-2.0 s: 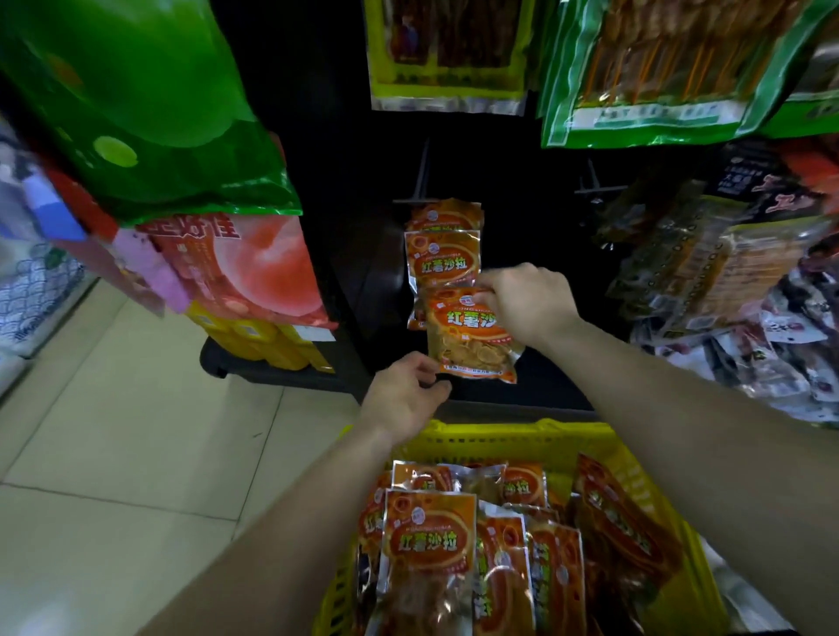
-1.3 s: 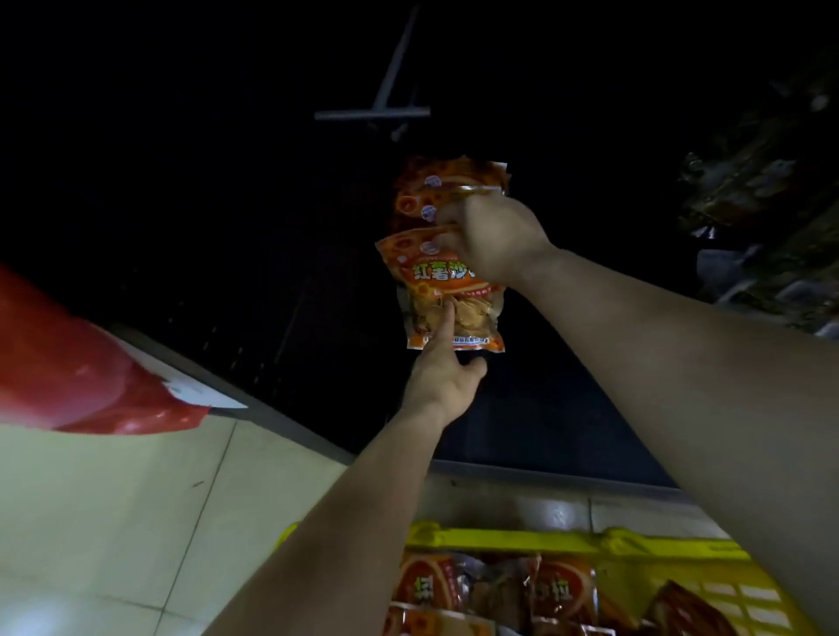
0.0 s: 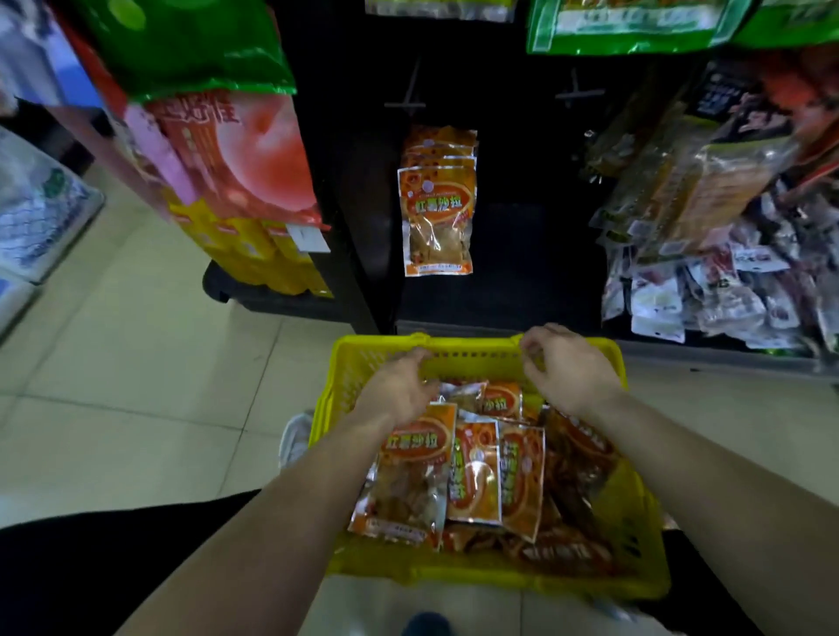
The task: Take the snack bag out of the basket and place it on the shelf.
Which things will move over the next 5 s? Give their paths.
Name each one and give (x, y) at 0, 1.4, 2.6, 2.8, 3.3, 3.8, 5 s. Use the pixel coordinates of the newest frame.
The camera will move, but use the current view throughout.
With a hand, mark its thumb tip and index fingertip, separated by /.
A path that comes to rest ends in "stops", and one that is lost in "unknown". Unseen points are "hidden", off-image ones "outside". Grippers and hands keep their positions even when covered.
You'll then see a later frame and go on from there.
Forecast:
orange snack bag: (408, 475) (426, 377) (429, 330) (425, 339) (438, 357) hidden hidden
orange snack bag: (475, 472) (522, 383) (529, 341) (537, 334) (514, 321) (511, 305) (500, 310)
left hand: (437, 382)/(427, 354) (411, 363)/(411, 360) (451, 271)/(452, 277) (471, 275)/(475, 276) (490, 267)/(485, 267) (456, 247)/(491, 229) (450, 236)/(465, 206)
right hand: (522, 358)/(521, 350) (503, 332)/(502, 331) (505, 287)/(506, 285) (498, 270)/(502, 264) (492, 259)/(518, 238) (520, 240)/(519, 241) (531, 235)/(537, 237)

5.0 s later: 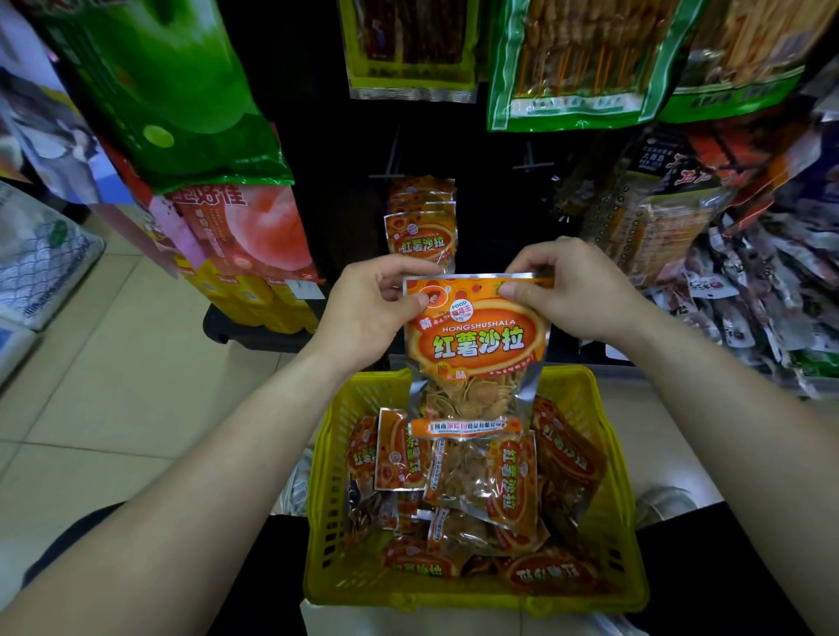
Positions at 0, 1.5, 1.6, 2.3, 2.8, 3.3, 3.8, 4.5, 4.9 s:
orange snack bag: (473, 354) (471, 331) (466, 301) (416, 276) (413, 268) (413, 259) stops
orange snack bag: (484, 479) (484, 479) (484, 479) (484, 479) (484, 479) (484, 479) (484, 479) (469, 443) (450, 440)
left hand: (429, 292)/(440, 267) (426, 318)/(416, 279) (405, 320)/(395, 294) (433, 318)/(425, 287) (425, 316)/(418, 283) (408, 349)/(400, 320) (444, 440)/(435, 412) (466, 413)/(451, 412) (435, 392)/(428, 393)
right hand: (498, 287)/(503, 289) (480, 286)/(483, 280) (475, 260)/(477, 252) (409, 244)/(406, 233) (425, 246)/(425, 209) (485, 300)/(486, 270) (514, 441)/(537, 428) (549, 399)/(551, 388) (560, 435)/(552, 424)

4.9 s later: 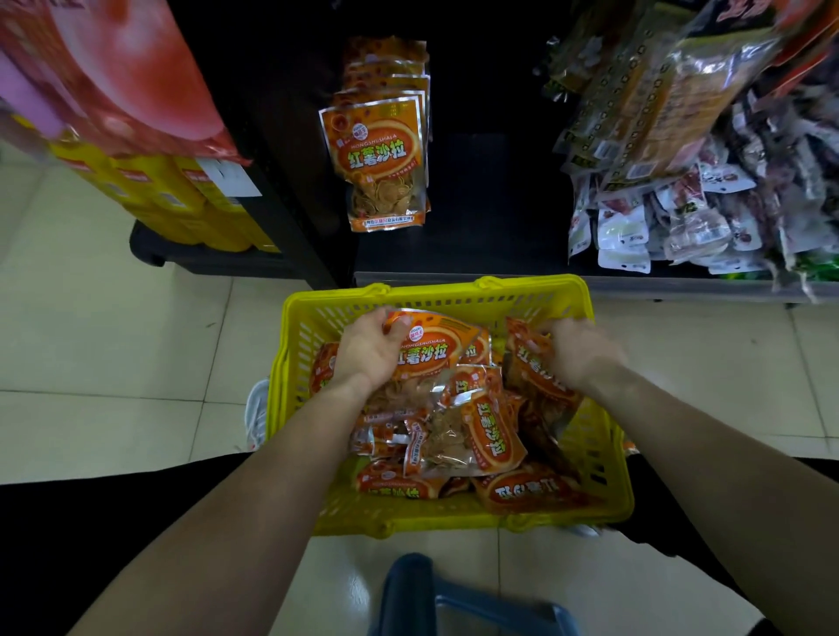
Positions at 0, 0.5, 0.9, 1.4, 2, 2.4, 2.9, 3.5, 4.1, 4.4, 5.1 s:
orange snack bag: (426, 363) (388, 281) (372, 255) hidden hidden hidden hidden hidden hidden hidden hidden
orange snack bag: (540, 376) (514, 335) (461, 291) (456, 257) (456, 248) (443, 262) (438, 149) (358, 188) stops
left hand: (407, 310)/(399, 312) (363, 231)/(371, 244) (360, 178)/(389, 199) (405, 158)/(395, 132) (397, 154)/(397, 132) (415, 192)/(418, 179) (317, 209)/(322, 203) (395, 245)/(385, 218) (389, 244)/(377, 212) (373, 264)/(364, 234) (377, 379)/(358, 354)
right hand: (546, 352)/(538, 340) (510, 299)/(516, 295) (479, 201)/(484, 195) (469, 158)/(522, 115) (500, 141)/(504, 119) (451, 218)/(474, 215) (452, 99)/(458, 94) (360, 161)/(364, 153) (382, 171)/(388, 116) (434, 192)/(442, 151) (447, 368)/(453, 356)

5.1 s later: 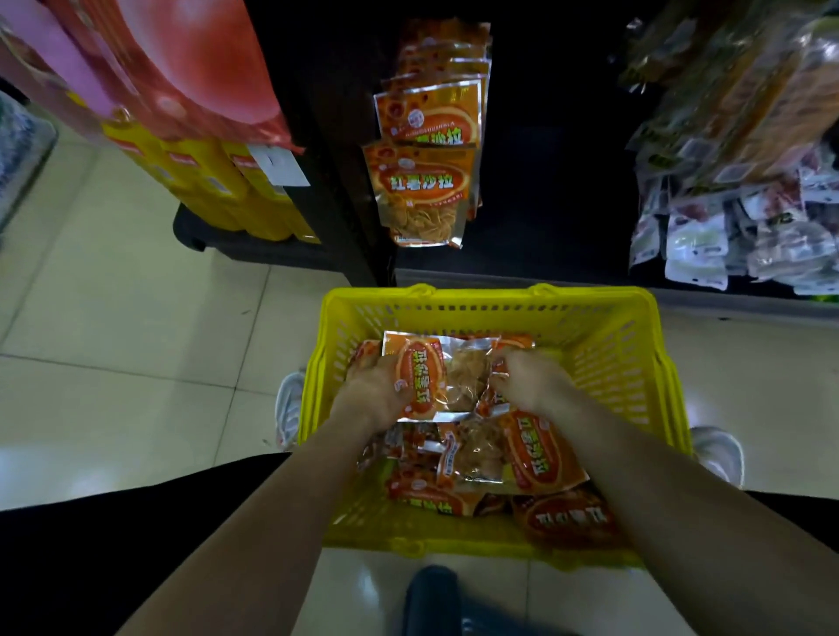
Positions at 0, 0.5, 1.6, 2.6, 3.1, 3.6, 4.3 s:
orange snack bag: (439, 376) (441, 379) (440, 348) (561, 136) hidden hidden hidden
orange snack bag: hidden hidden (588, 435) (515, 269) (526, 260) (519, 263) (501, 269)
left hand: (413, 385)/(395, 356) (415, 389)/(393, 367) (432, 329)/(452, 320) (482, 197)/(513, 155) (466, 164)/(473, 145) (466, 183)/(480, 144) (473, 194)/(494, 170)
right hand: (489, 379)/(495, 366) (474, 389)/(489, 362) (557, 380)/(560, 389) (590, 155)/(608, 59) (565, 134)/(589, 128) (565, 149)/(592, 151) (505, 214)/(524, 202)

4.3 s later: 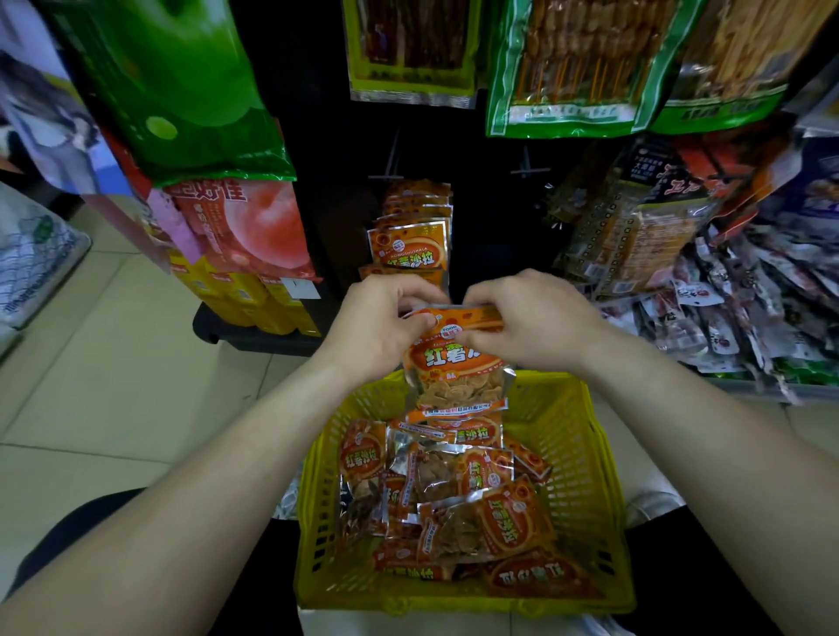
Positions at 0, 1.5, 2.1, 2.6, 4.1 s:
orange snack bag: (458, 359) (405, 328) (406, 325) (409, 312) (408, 323)
left hand: (433, 314)/(445, 301) (405, 351)/(409, 339) (403, 365)/(399, 333) (414, 342)/(403, 302) (427, 449)/(414, 424)
right hand: (452, 328)/(465, 319) (403, 306)/(409, 285) (427, 296)/(429, 301) (432, 272)/(432, 252) (487, 436)/(500, 418)

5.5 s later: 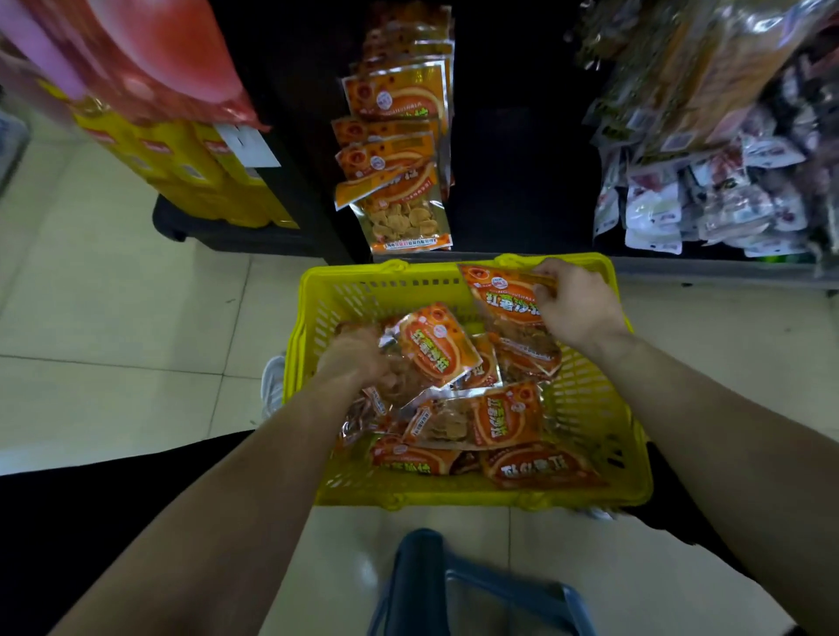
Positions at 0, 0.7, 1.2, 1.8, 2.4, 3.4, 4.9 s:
orange snack bag: (513, 319) (512, 328) (536, 276) (472, 249) (484, 210) (476, 221) (495, 65)
orange snack bag: (422, 354) (440, 365) (390, 313) hidden hidden hidden hidden
left hand: (402, 362)/(380, 338) (456, 331)/(438, 330) (390, 266)/(384, 258) (369, 141)/(400, 136) (405, 58)/(436, 88) (436, 122)/(434, 115) (505, 146)/(492, 99)
right hand: (538, 282)/(533, 269) (536, 313)/(527, 296) (557, 212)/(548, 207) (519, 155)/(517, 146) (520, 89)/(527, 82) (511, 130)/(530, 130) (516, 38)/(514, 9)

